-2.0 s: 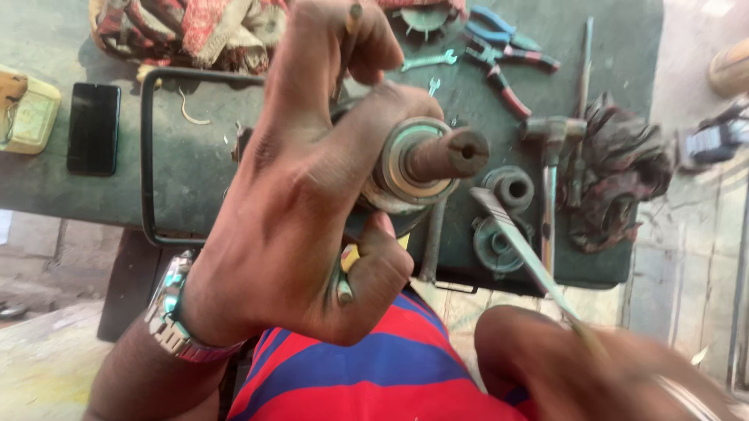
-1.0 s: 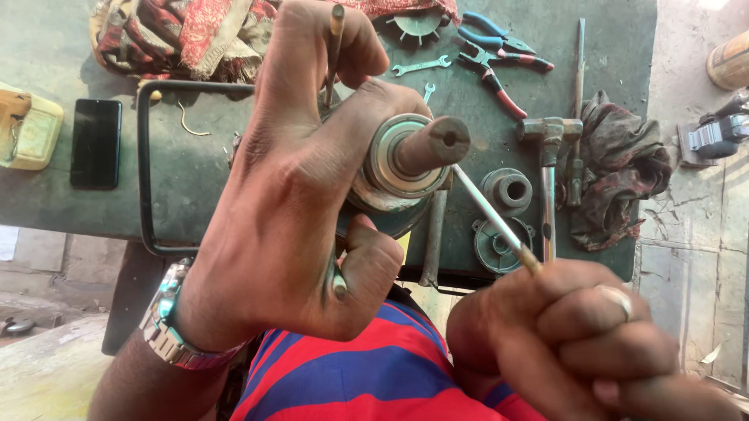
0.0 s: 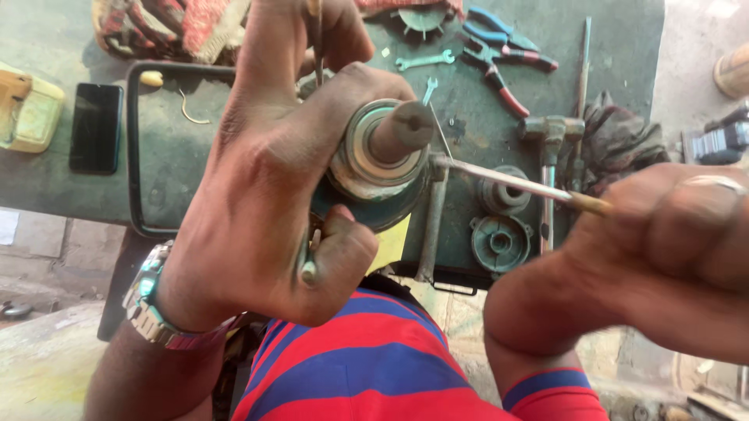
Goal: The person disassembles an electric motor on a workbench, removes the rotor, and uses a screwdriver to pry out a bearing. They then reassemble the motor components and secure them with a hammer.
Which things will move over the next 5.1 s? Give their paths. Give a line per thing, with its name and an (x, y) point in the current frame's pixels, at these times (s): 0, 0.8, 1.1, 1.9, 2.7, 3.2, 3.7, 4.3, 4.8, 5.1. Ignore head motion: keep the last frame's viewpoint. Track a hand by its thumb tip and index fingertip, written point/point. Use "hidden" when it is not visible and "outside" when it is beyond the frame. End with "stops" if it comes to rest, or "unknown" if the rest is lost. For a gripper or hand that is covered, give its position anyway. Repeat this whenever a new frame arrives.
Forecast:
green-handled screwdriver: (591, 205) (684, 172) (619, 157) (662, 150) (610, 157) (651, 150) (695, 163) (577, 315) (524, 287) (566, 368)
pump head with rotor shaft and wire handle: (369, 158) (394, 160) (408, 152) (411, 142) (419, 130) (405, 138) (385, 165) (365, 193) (355, 190) (356, 198)
left hand: (367, 245)/(415, 102) (387, 232)/(427, 103) (400, 237)/(440, 101) (393, 232)/(444, 92) (409, 228)/(451, 84) (379, 228)/(442, 86) (384, 254)/(423, 109) (349, 271)/(393, 146) (353, 263)/(385, 141) (349, 255)/(381, 124)
right hand: (674, 237)/(691, 235) (659, 148)/(677, 152) (665, 133)/(687, 139) (651, 130)/(679, 138) (642, 137)/(677, 148) (641, 128)/(680, 141) (707, 127)/outside (586, 336)/(671, 349) (527, 381)/(619, 403) (528, 403)/outside

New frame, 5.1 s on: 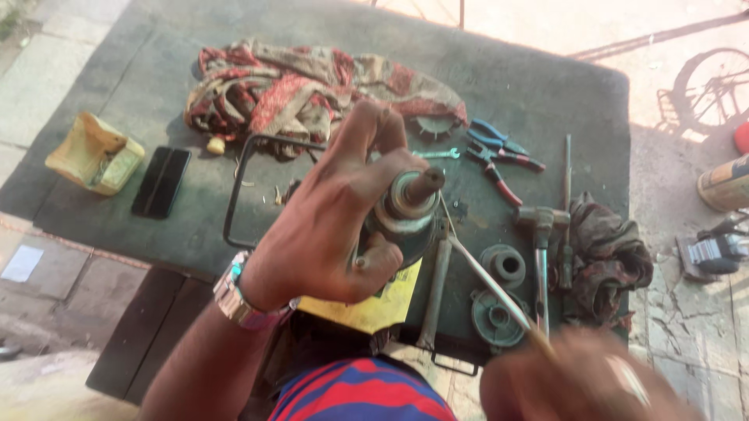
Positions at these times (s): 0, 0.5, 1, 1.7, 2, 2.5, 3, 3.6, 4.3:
green-handled screwdriver: (536, 336) (533, 347) (532, 332) (501, 331) (507, 277) (538, 314) (532, 348) (519, 277) hidden
pump head with rotor shaft and wire handle: (396, 213) (400, 208) (400, 207) (406, 218) (407, 206) (408, 214) (407, 212) (409, 206) (420, 188)
left hand: (386, 253)/(417, 167) (391, 245)/(418, 165) (393, 245)/(421, 162) (392, 250)/(424, 177) (394, 254)/(421, 177) (395, 249)/(424, 174) (398, 247)/(432, 172) (400, 250)/(435, 165) (423, 248)/(452, 152)
right hand: (510, 358)/(579, 384) (504, 369)/(585, 415) (516, 364)/(564, 397) (541, 401)/(563, 417) (553, 413)/(561, 415) (510, 317)/(555, 368) (509, 364)/(540, 402) (489, 350)/(524, 368) (459, 310)/(463, 286)

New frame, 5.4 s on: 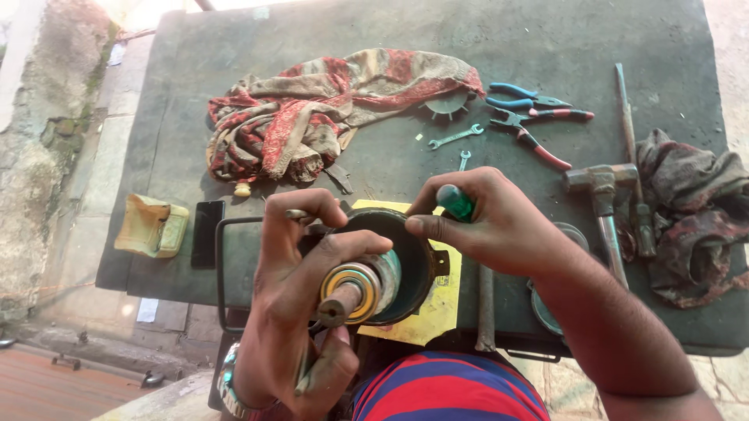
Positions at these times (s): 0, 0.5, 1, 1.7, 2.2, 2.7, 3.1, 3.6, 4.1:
green-handled screwdriver: (454, 203) (437, 192) (554, 108) (537, 179) hidden hidden hidden hidden hidden
pump head with rotor shaft and wire handle: (369, 271) (369, 272) (371, 280) (348, 293) (320, 291) (333, 284) (339, 276) (157, 335) (170, 329)
small thin gasket scrap: hidden (391, 200) (525, 52) (509, 46) (509, 46) (509, 46) (509, 46) (509, 46) hidden
left hand: (350, 351)/(371, 238) (350, 349)/(373, 245) (348, 355)/(371, 250) (354, 357)/(368, 255) (343, 342)/(329, 245) (150, 323)/(88, 236) (290, 268)/(305, 227) (107, 420)/(77, 264) (167, 358)/(101, 303)
right hand: (414, 233)/(420, 228) (417, 192)/(421, 182) (539, 90)/(551, 37) (524, 168)/(542, 118) (422, 268)/(442, 186) (341, 293)/(360, 208) (338, 310)/(339, 254) (251, 367)/(250, 269) (210, 333)/(225, 243)

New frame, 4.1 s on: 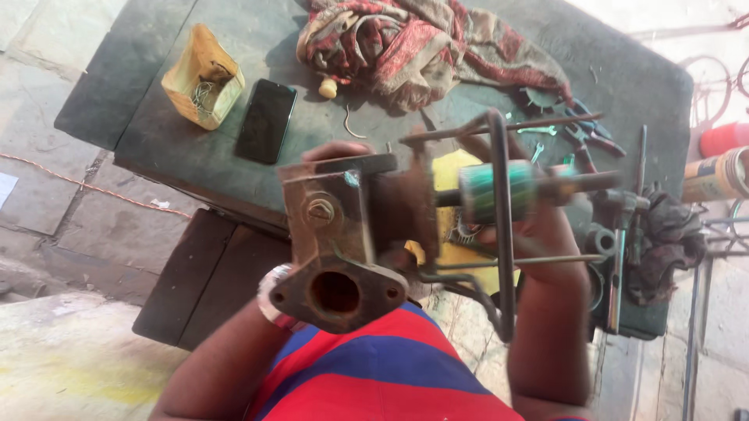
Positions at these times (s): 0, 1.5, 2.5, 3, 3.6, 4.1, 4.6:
pump head with rotor shaft and wire handle: (404, 216) (390, 181) (398, 178) (420, 176) (433, 178) (442, 183) (449, 187)
left hand: (395, 250)/(328, 157) (388, 200)/(365, 138) (396, 201)/(371, 135) (411, 195)/(388, 124) (429, 200)/(407, 135) (438, 205)/(417, 137) (447, 210)/(430, 144)
right hand: (476, 232)/(498, 142) (681, 342)/(682, 327) (683, 345)/(685, 333) (678, 344)/(680, 332) (684, 351)/(685, 339) (701, 361)/(703, 352) (711, 371)/(715, 366)

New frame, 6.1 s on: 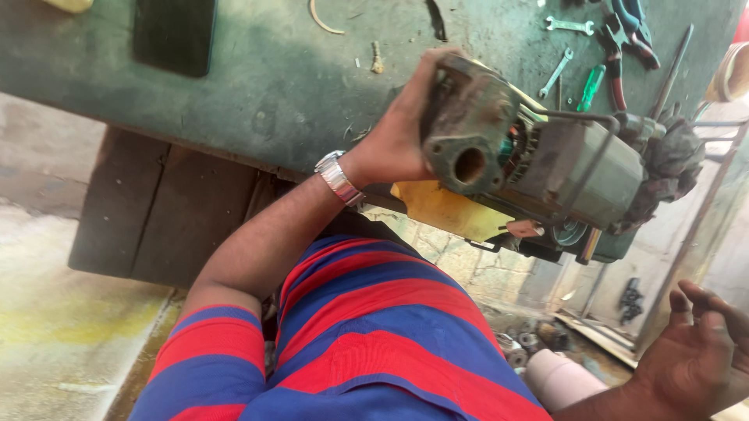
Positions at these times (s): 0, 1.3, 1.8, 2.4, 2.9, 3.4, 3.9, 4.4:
pump head with rotor shaft and wire handle: (477, 129) (446, 136) (478, 134) (485, 145) (497, 139) (509, 121) (436, 121) (406, 120)
motor stator housing on yellow base: (562, 173) (562, 175) (579, 170) (570, 173) (524, 157) (516, 135) (538, 129) (515, 125)
left hand: (476, 172)/(459, 59) (459, 174)/(464, 71) (485, 183)/(474, 60) (513, 222)/(489, 71) (546, 150)/(517, 76) (550, 142)/(541, 71) (441, 129)/(436, 95) (389, 101)/(387, 84)
right hand: (705, 327)/(708, 315) (553, 218)/(626, 131) (557, 219)/(648, 137) (645, 222)/(670, 166) (570, 174)/(547, 173) (556, 155)/(535, 162) (630, 131)/(606, 156) (598, 113)/(582, 144)

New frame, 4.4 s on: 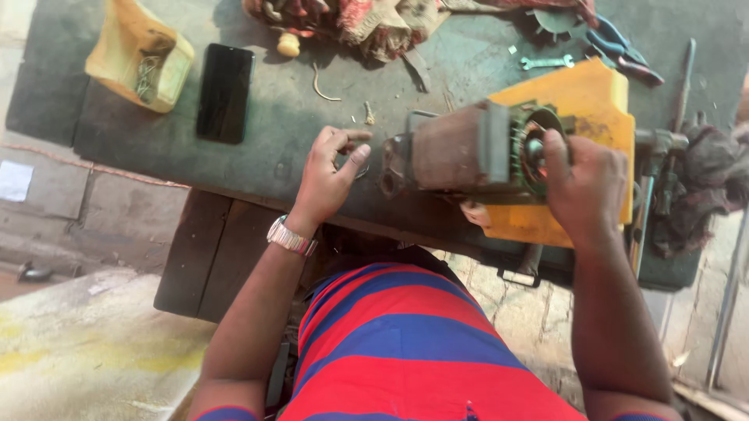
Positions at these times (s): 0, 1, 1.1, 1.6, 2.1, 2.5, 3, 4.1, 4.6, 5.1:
pump head with rotor shaft and wire handle: (400, 164) (472, 146) (484, 153) (495, 148) stops
motor stator housing on yellow base: (491, 152) (485, 152) (483, 155) (507, 153) stops
left hand: (368, 147)/(369, 135) (440, 192)/(454, 119) (443, 194)/(459, 122) (462, 194)/(467, 120) (468, 198)/(490, 77) (475, 197)/(507, 77) (477, 188)/(514, 91) (480, 182)/(523, 94) (467, 186)/(523, 90) (475, 182)/(518, 89)
right hand: (551, 126)/(556, 157) (497, 131)/(522, 164) (516, 119)/(528, 153) (658, 182)/(654, 192) (613, 211)/(629, 197) (605, 209)/(643, 181) (526, 208)/(549, 187) (491, 232)/(498, 210) (591, 196)/(586, 167) (481, 234)/(495, 212)

